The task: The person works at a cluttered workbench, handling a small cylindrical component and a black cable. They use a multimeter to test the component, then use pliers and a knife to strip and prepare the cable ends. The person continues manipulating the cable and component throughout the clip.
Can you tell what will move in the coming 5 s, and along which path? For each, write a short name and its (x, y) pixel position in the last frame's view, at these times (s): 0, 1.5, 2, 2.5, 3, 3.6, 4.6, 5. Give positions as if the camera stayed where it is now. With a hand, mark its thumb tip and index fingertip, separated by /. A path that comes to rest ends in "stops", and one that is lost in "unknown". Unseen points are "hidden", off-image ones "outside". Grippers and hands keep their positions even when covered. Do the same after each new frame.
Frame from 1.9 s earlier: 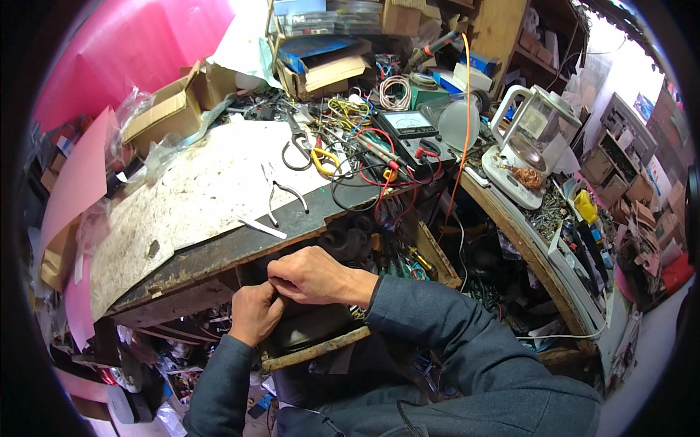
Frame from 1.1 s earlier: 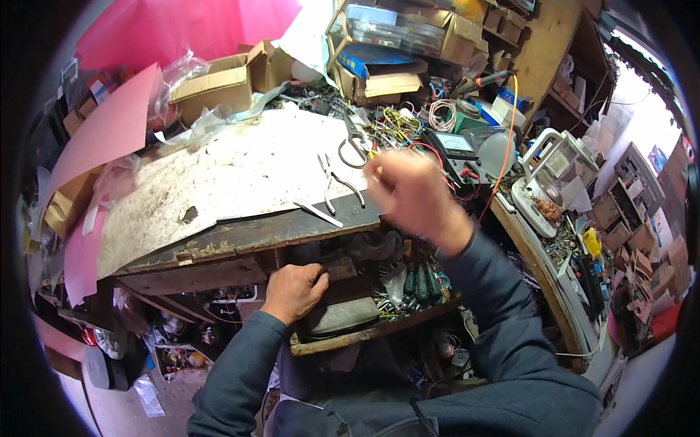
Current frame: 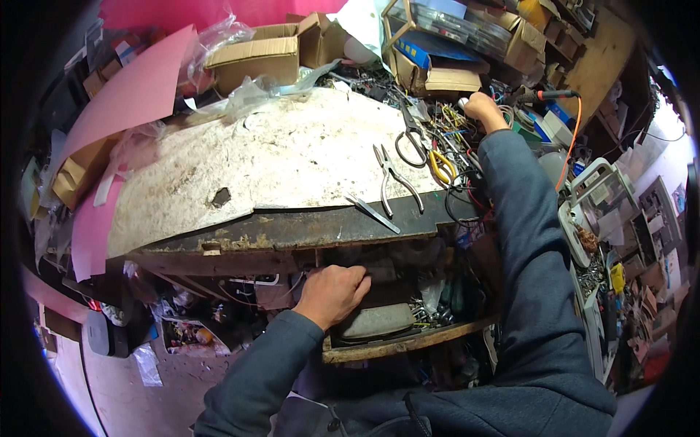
white cylindrical component with black cable: (464, 103) (479, 109) (518, 101) (504, 200) (361, 363) (260, 372) (278, 379) (281, 394)
left hand: (369, 280)/(355, 282) (363, 272)/(351, 273) (367, 270)/(354, 270) (366, 267)/(358, 265) (201, 261)/(241, 238) (259, 390)/(262, 375) (278, 384)/(285, 381) (278, 388)/(267, 363)
right hand: (470, 109)/(472, 108) (485, 95)/(484, 104) (533, 88)/(528, 101) (521, 191)/(506, 203) (393, 322)/(379, 341) (293, 375)/(287, 371) (286, 382)/(285, 374) (267, 369)/(269, 367)

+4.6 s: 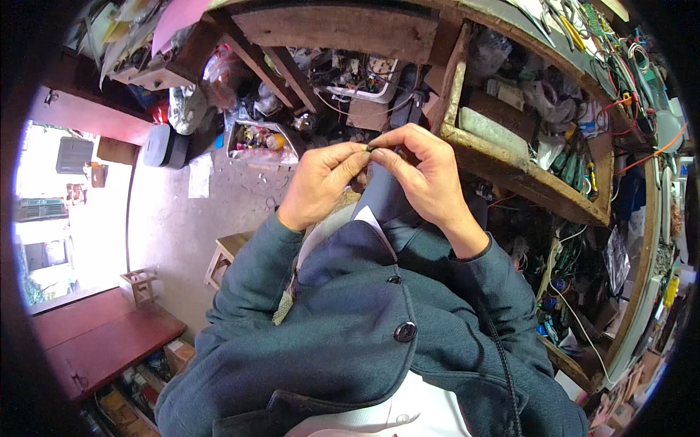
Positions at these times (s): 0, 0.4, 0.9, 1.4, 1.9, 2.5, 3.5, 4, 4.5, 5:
white cylindrical component with black cable: (367, 151) (364, 165) (368, 157) (321, 137) (329, 147) (343, 151) (345, 145) (338, 199) (306, 118) (319, 184)
left hand: (364, 158)/(372, 162) (356, 170)/(357, 141) (369, 170)/(370, 152) (297, 138)/(319, 127) (329, 154)/(334, 139) (344, 156)/(345, 133) (303, 141)/(302, 112) (271, 118)/(287, 108) (301, 131)/(307, 122) (322, 146)/(323, 129)
right hand: (378, 154)/(381, 145) (385, 93)/(384, 99) (392, 28)/(374, 28) (368, 130)/(363, 132) (357, 156)/(365, 149) (373, 167)/(377, 165) (366, 162)/(365, 154) (354, 174)/(353, 175) (358, 146)/(350, 142) (342, 144)/(339, 141)

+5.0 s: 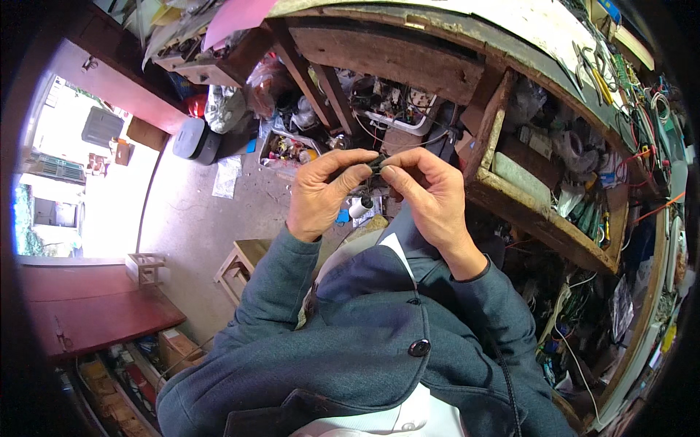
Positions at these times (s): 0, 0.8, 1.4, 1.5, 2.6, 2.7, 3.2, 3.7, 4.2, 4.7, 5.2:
white cylindrical component with black cable: (360, 206) (354, 210) (359, 207) (359, 209) (365, 215) (365, 217) (366, 181) (381, 147) (531, 129) (527, 141) (527, 142)
left hand: (368, 171)/(370, 155) (366, 182)/(375, 172) (350, 165)/(359, 163) (353, 167)/(362, 164) (364, 175)/(370, 174) (364, 176)/(371, 178) (361, 183)/(365, 177) (393, 105)/(394, 105) (529, 133)/(528, 128) (524, 145)/(522, 140) (522, 146)/(522, 141)
right hand: (387, 172)/(385, 169) (371, 188)/(376, 178) (379, 189)/(376, 176) (378, 189)/(377, 178) (377, 194)/(381, 186) (380, 191)/(384, 185) (382, 182)/(378, 180) (454, 208)/(452, 199) (674, 174)/(673, 173) (663, 178)/(664, 172) (661, 173)/(660, 161)

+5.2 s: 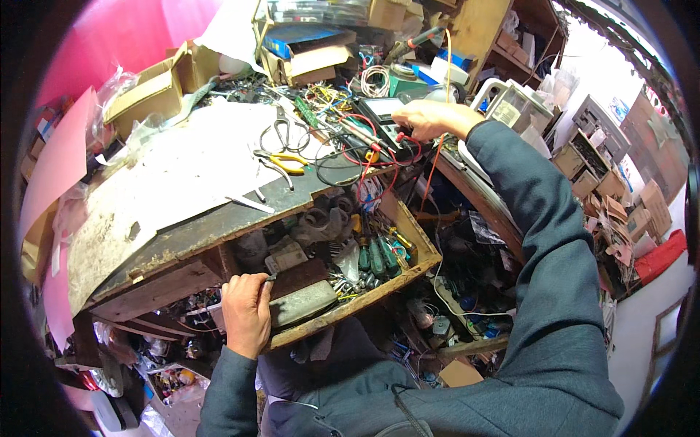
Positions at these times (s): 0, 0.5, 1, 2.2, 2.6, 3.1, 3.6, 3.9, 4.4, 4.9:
white cylindrical component with black cable: (270, 279) (271, 276) (271, 274) (256, 268) (259, 273) (256, 273) (253, 273) (253, 274) (258, 277) (260, 278)
red and black multimeter probes: (361, 134) (361, 134) (361, 134) (281, 247) (286, 252) (286, 256) (281, 262) (281, 262) (290, 262) (293, 258)
left hand: (269, 285)/(266, 282) (271, 283)/(267, 279) (271, 280)/(268, 277) (255, 274)/(262, 268) (259, 279)/(264, 274) unknown
right hand: (413, 131)/(404, 124) (417, 132)/(405, 128) (399, 108)/(400, 106) (303, 217)/(293, 218) (305, 215)/(299, 223) (300, 221)/(294, 229) (295, 230)/(289, 236) (296, 230)/(292, 236) (283, 244)/(286, 247) (282, 243)/(285, 248)

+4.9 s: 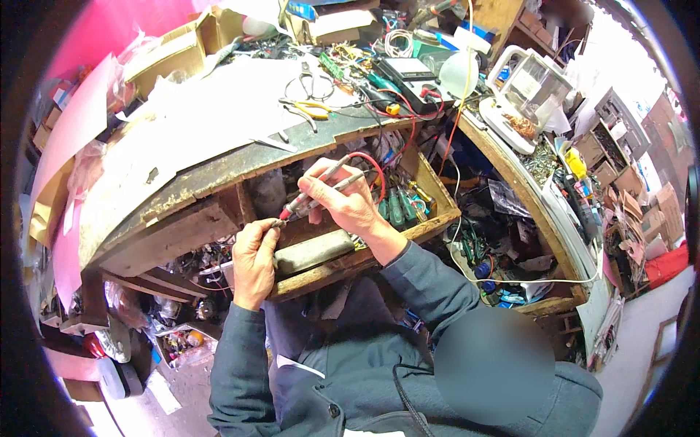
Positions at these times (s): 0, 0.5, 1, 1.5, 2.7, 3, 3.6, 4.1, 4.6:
red and black multimeter probes: (313, 194) (326, 185) (314, 200) (313, 204) (306, 206) (310, 203) (314, 198) (305, 200) (303, 191)
left hand: (275, 230)/(277, 224) (278, 230)/(277, 221) (276, 232)/(274, 222) (274, 233)/(270, 222) (265, 237)/(262, 223) stops
right hand: (302, 182)/(304, 189) (329, 161)/(326, 170) (308, 180)/(311, 184) (302, 193)/(307, 195) (296, 193)/(297, 200) (294, 194)/(296, 200) (311, 176)/(306, 187) (292, 191)/(292, 196) (296, 181)/(290, 186)

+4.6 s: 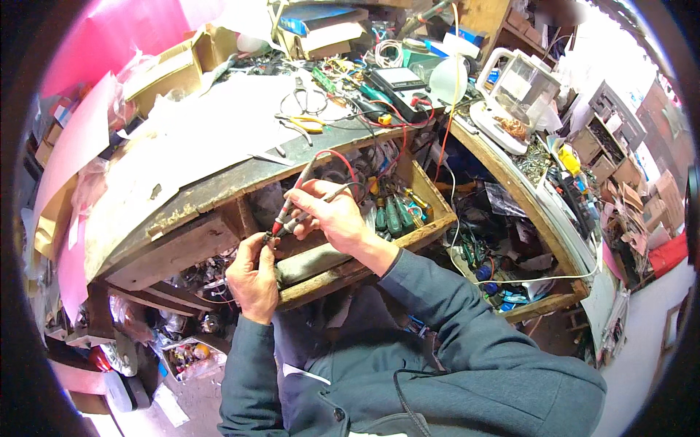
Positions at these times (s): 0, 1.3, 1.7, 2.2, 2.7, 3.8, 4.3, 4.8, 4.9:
red and black multimeter probes: (301, 203) (311, 204) (312, 206) (312, 206) (309, 207) (319, 203) (310, 216) (311, 224) (311, 226)
left hand: (268, 245)/(265, 236) (276, 243)/(280, 234) (277, 244)/(280, 233) (278, 246)/(281, 235) (275, 246)/(278, 237) (276, 245)/(278, 235) stops
right hand: (294, 195)/(289, 199) (313, 186)/(311, 186) (308, 188)/(308, 188) (302, 197)/(302, 197) (295, 202)/(297, 201) (318, 185)/(316, 186) (304, 205)/(307, 199) (300, 218)/(306, 207) (299, 222)/(306, 211)

